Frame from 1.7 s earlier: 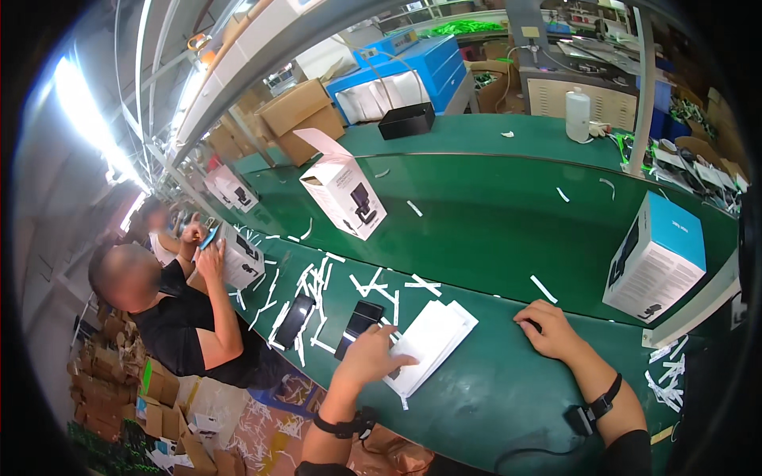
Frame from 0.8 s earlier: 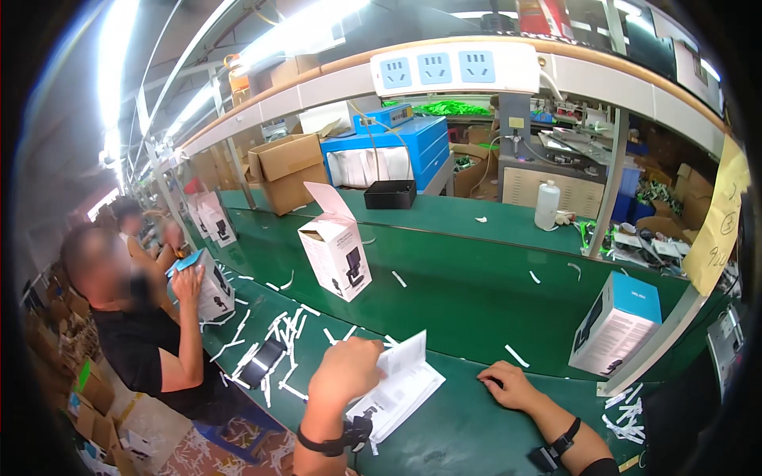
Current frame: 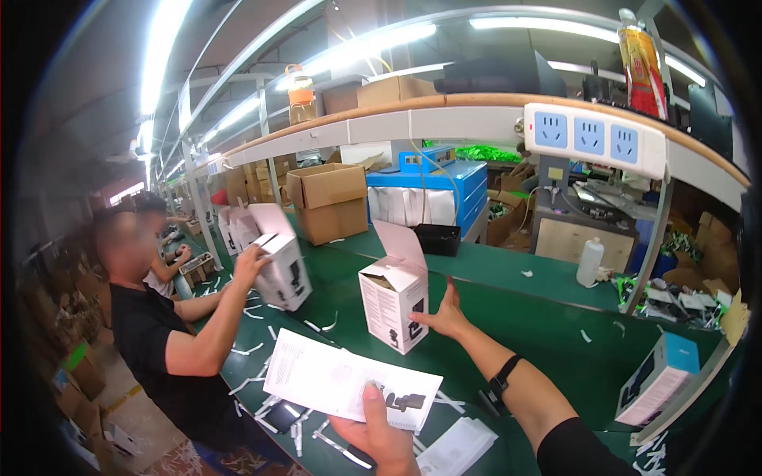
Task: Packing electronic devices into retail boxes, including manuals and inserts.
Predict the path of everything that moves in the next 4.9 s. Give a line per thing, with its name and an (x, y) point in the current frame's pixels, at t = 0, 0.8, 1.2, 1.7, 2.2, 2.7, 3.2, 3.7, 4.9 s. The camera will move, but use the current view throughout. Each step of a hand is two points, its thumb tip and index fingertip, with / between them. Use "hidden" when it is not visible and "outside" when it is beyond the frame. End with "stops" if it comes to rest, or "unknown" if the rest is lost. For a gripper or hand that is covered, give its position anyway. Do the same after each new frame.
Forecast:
white folded instruction manual: (351, 381) (424, 362) (564, 343) (585, 314) (611, 313) (636, 326) (642, 338) (641, 330) (643, 294)
white retail box with teal lid: (395, 302) (529, 344) (613, 357) (614, 363) (616, 374) (627, 367) (611, 361) (615, 364) (622, 375)
left hand: (366, 388)/(339, 372) (436, 377)/(406, 350) (575, 353)/(564, 328) (594, 325)/(589, 318) (624, 327)/(620, 316) (642, 341)/(637, 327) (647, 349)/(639, 337) (645, 341)/(641, 321) (628, 324)/(635, 284)
right hand: (408, 319)/(453, 277) (545, 364)/(569, 304) (593, 366)/(619, 317) (620, 344)/(621, 338) (642, 335)/(652, 319) (650, 338)/(680, 313) (635, 337)/(656, 314) (640, 344)/(653, 320) (660, 348)/(665, 332)

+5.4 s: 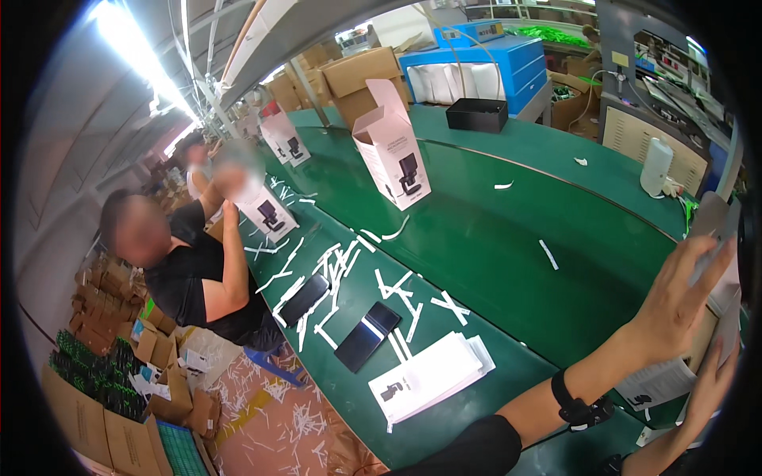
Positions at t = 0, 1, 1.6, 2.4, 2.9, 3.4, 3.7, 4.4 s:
white retail box with teal lid: (675, 351) hidden (678, 338) (653, 310) (659, 328) (665, 344) (678, 345) (661, 325)
left hand: (695, 294)/(724, 238) (680, 289)/(690, 274) (678, 304)/(691, 257) (667, 310)/(679, 274) (670, 278)/(670, 220) (678, 342)/(684, 304) (679, 328)/(691, 313) (655, 339)/(655, 313)

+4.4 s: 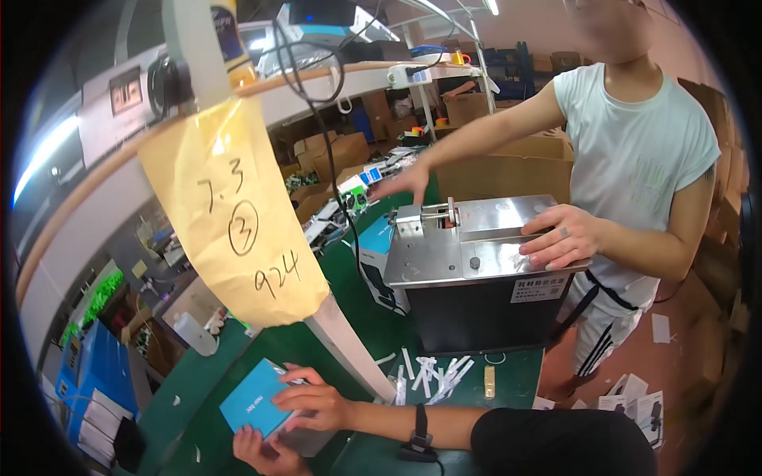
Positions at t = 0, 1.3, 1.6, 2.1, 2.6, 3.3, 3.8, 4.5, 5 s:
white retail box with teal lid: (276, 411) (308, 371) (299, 392) (304, 384) (322, 361) stops
white folded instruction manual: hidden outside outside outside outside outside outside outside (173, 470)
white retail box with teal lid: hidden hidden hidden hidden hidden outside outside (207, 463) (199, 466)
left hand: (271, 435)/(252, 432) outside outside outside outside outside outside outside (175, 469)/(165, 470)
right hand: (289, 430)/(282, 407) (315, 317)/(308, 313) (314, 332)/(314, 343) (316, 347)/(322, 315) (286, 466)/(262, 450) outside/(160, 454) outside/(181, 450) (218, 439)/(206, 405) (215, 464)/(192, 420)

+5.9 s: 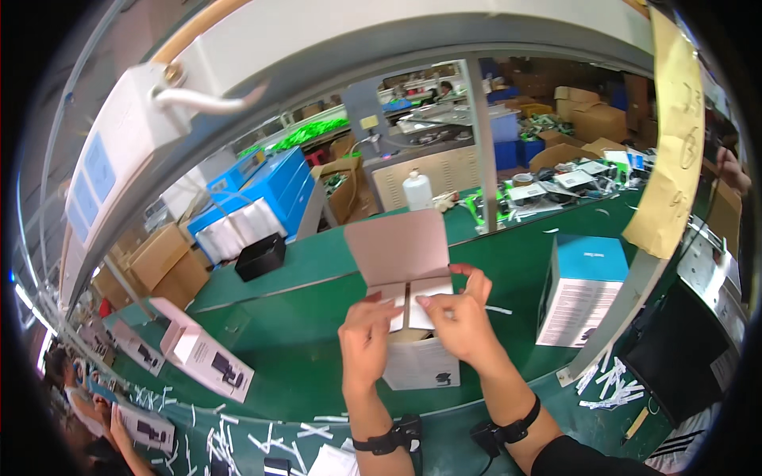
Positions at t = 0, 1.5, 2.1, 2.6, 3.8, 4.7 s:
white retail box with teal lid: (414, 333) (460, 318) (453, 319) (458, 304) (502, 294) (502, 294)
white folded instruction manual: hidden (342, 475) (342, 475) (342, 475) (267, 447) (323, 437)
white retail box with teal lid: (208, 359) (208, 359) (208, 359) (208, 359) (250, 351) (378, 301)
left hand: (387, 315)/(393, 306) (463, 315)/(449, 304) (446, 315)/(438, 314) (398, 471)/(366, 452) outside/(264, 463) (345, 451)/(322, 432)
right hand: (419, 311)/(422, 304) (476, 296)/(486, 288) (470, 302)/(473, 297) (491, 274)/(492, 271) (256, 372)/(267, 318) (426, 302)/(428, 263)

